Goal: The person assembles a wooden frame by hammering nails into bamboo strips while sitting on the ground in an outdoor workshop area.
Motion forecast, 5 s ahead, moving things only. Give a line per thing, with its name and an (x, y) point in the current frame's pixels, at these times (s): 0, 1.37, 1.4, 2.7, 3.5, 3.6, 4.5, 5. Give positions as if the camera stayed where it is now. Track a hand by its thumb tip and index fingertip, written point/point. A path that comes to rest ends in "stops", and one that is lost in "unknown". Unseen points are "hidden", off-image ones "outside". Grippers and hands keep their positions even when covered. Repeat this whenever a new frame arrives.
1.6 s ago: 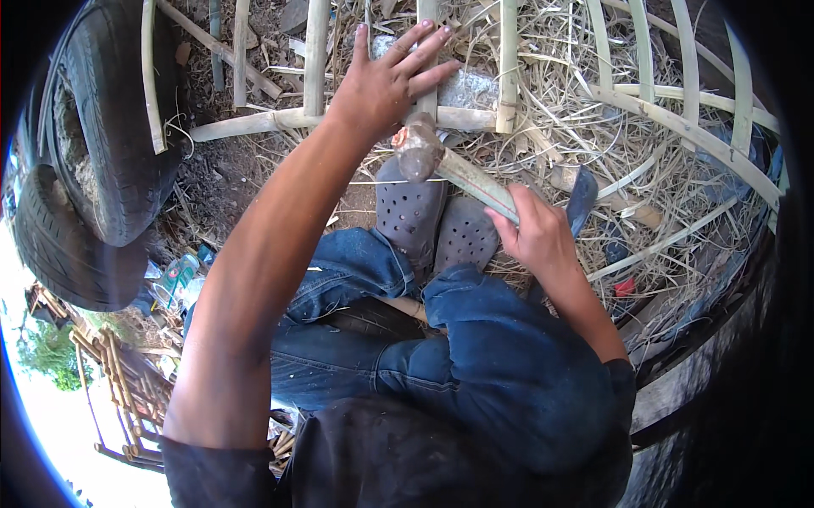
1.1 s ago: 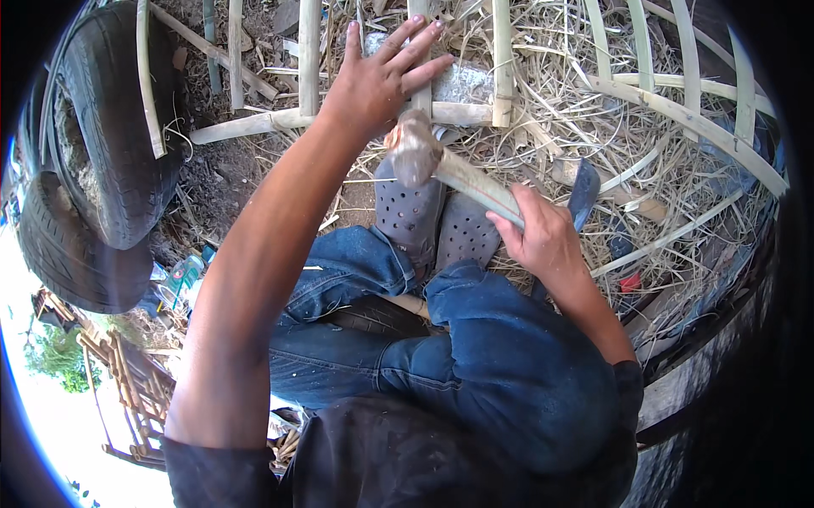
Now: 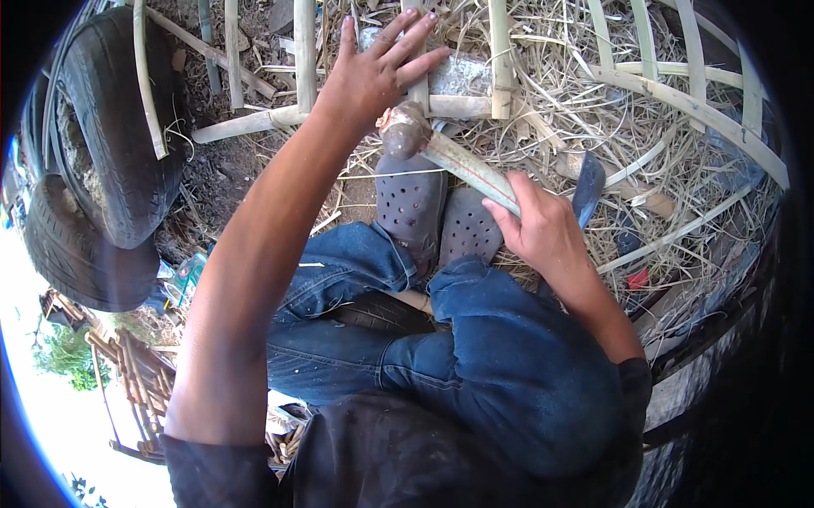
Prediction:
hammer with pale handle: (448, 154) (452, 145) (451, 148) (440, 153) (423, 180) (419, 181) (436, 153) (439, 151)
left hand: (397, 81)/(447, 48) (409, 104)/(447, 46) (408, 105)/(447, 48) (402, 99)/(444, 46) (406, 93)/(442, 47) (409, 91)/(444, 47) (407, 94)/(445, 47) (404, 97)/(441, 50)
right hand: (491, 205)/(508, 181) (496, 206)/(518, 188) (495, 208)/(517, 190) (492, 213)/(514, 191) (487, 224)/(505, 193) (488, 220)/(506, 189) (492, 212)/(518, 193) (496, 210)/(522, 195)

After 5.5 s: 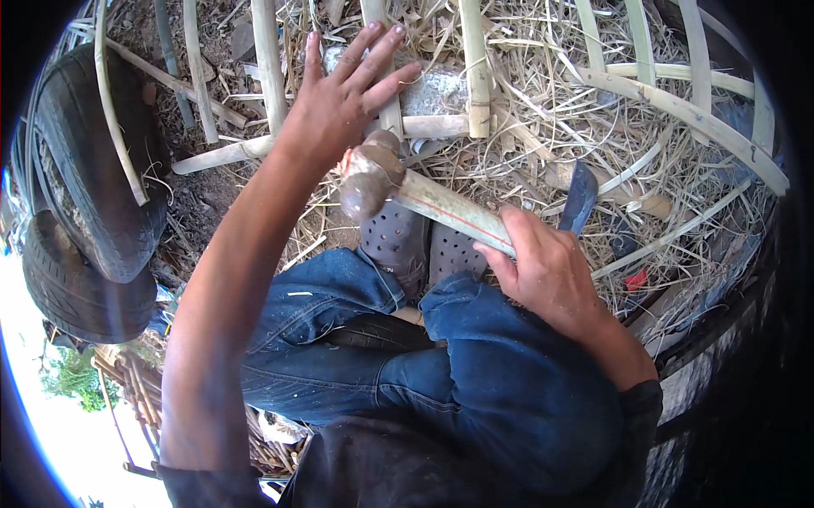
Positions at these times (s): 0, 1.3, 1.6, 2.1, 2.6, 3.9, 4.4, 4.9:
hammer with pale handle: (418, 193) (524, 146) (539, 144) (532, 116) (507, 115) (500, 122) (548, 118) (494, 104)
bamboo frame of parallel slats and crossbar: (270, 66) (327, 67) (325, 70) (320, 66) (320, 68) (311, 74) (316, 73) (311, 80)
left hand: (367, 108)/(417, 64) (405, 98)/(443, 60) (400, 95)/(444, 57) (398, 92)/(435, 59) (396, 120)/(438, 57) (387, 105)/(438, 62) (389, 106)/(441, 60) (387, 113)/(435, 62)
right hand: (481, 249)/(503, 218) (537, 216)/(549, 191) (535, 216)/(548, 199) (542, 212)/(550, 197) (533, 202)/(545, 185) (538, 210)/(548, 193) (536, 210)/(543, 196) (537, 194)/(547, 181)

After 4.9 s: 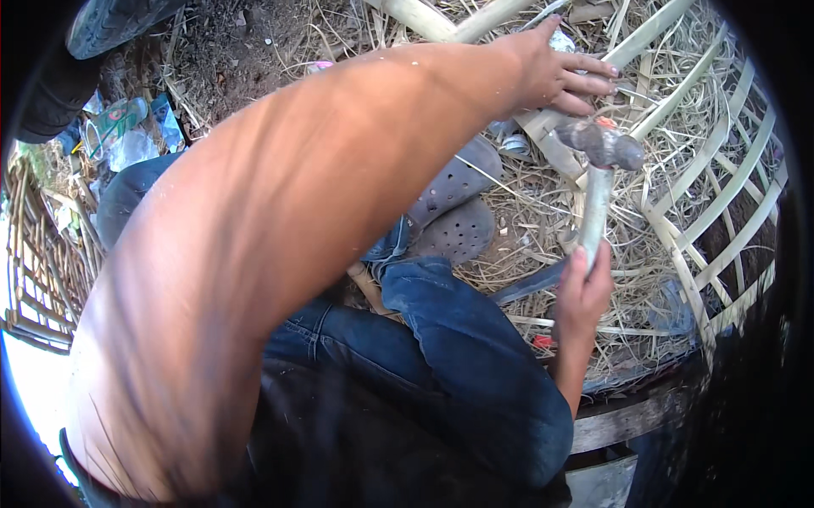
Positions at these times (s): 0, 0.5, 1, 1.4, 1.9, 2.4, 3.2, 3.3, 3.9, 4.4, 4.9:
hammer with pale handle: (599, 178) (612, 218) (577, 193) (576, 191) (604, 258) (601, 211) (577, 186) (629, 241) (610, 247) (590, 200) (579, 184)
bamboo frame of parallel slats and crossbar: (490, 18) (492, 23) (484, 25) (482, 19) (491, 24) (489, 20) (500, 12) (503, 17) (510, 24) (509, 16) (512, 15)
right hand: (581, 254)/(584, 249) (574, 270)/(585, 254) (566, 263)/(578, 253) (562, 252)/(574, 245) (558, 275)/(574, 260) (567, 264)/(582, 247) (567, 262)/(582, 249) (572, 279)/(582, 265) (560, 269)/(579, 252) (561, 254)/(576, 239) (566, 254)/(575, 239)

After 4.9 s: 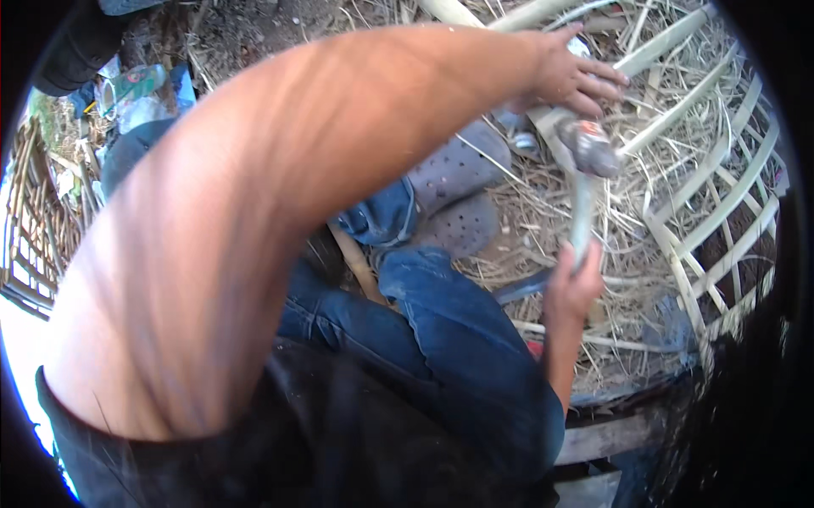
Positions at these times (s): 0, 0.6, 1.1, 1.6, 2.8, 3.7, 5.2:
hammer with pale handle: (585, 180) (637, 203) (600, 190) (606, 181) (559, 257) (544, 270) (544, 270)
bamboo frame of parallel slats and crossbar: (534, 13) (525, 16) (525, 26) (551, 119) (651, 16) (651, 16) (689, 18)
left hand: (521, 98)/(598, 117) (515, 94)/(595, 110) (519, 102)/(603, 115) (520, 99)/(608, 115) (486, 121)/(573, 108) (151, 158)/(122, 123) (149, 150)/(137, 125)
right hand: (568, 250)/(577, 237) (584, 246)/(587, 239) (569, 246)/(578, 236) (576, 251)/(586, 240) (523, 281)/(520, 284) (597, 187)/(604, 195) (603, 174)/(597, 166)

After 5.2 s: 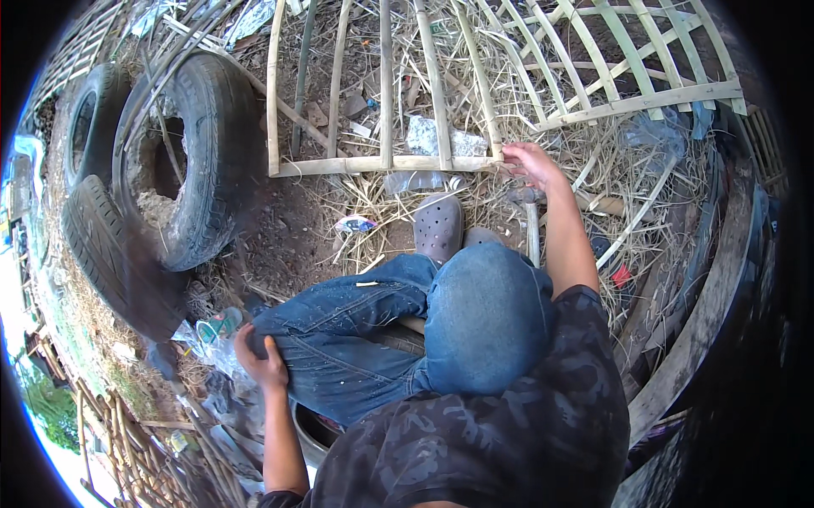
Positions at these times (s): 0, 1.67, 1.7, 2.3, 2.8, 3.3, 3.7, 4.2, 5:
right hand: (502, 149)/(500, 150) (486, 170)/(490, 161) (486, 168)/(492, 157) (490, 153)/(492, 158) (480, 150)/(481, 155) (480, 151)/(494, 163) (490, 155)/(496, 158) (487, 173)/(495, 165) (494, 173)/(500, 150)

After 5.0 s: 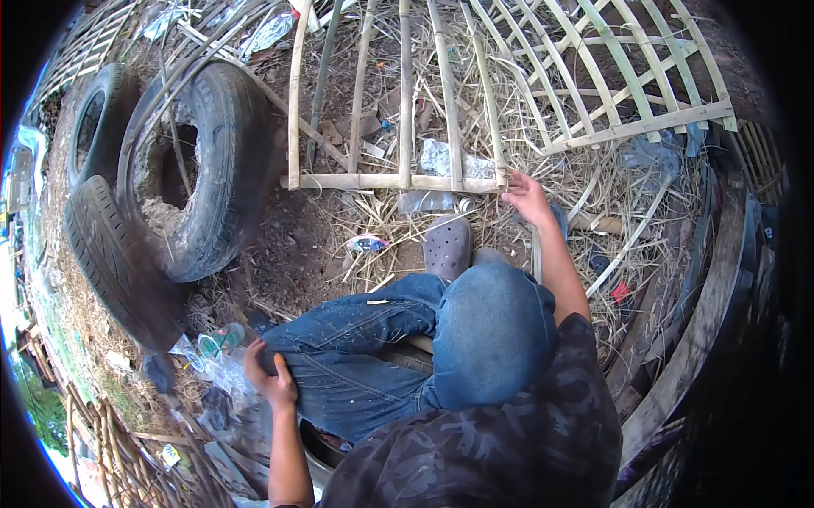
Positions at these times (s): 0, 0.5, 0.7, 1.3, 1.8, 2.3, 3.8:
bamboo frame of parallel slats and crossbar: (406, 94) (401, 107) (399, 112) (403, 114) (408, 93) (408, 93) (420, 116)
left hand: (278, 355)/(262, 344) (275, 353)/(259, 345) (275, 354)/(257, 345) (279, 354)/(261, 345) (192, 237)/(187, 234) (195, 204)/(193, 209) (192, 219)/(191, 218)
right hand: (500, 196)/(505, 173) (490, 187)/(494, 174) (490, 185)/(489, 184) (502, 182)/(505, 176) (466, 199)/(460, 173) (357, 249)/(350, 236) (321, 208)/(317, 180)

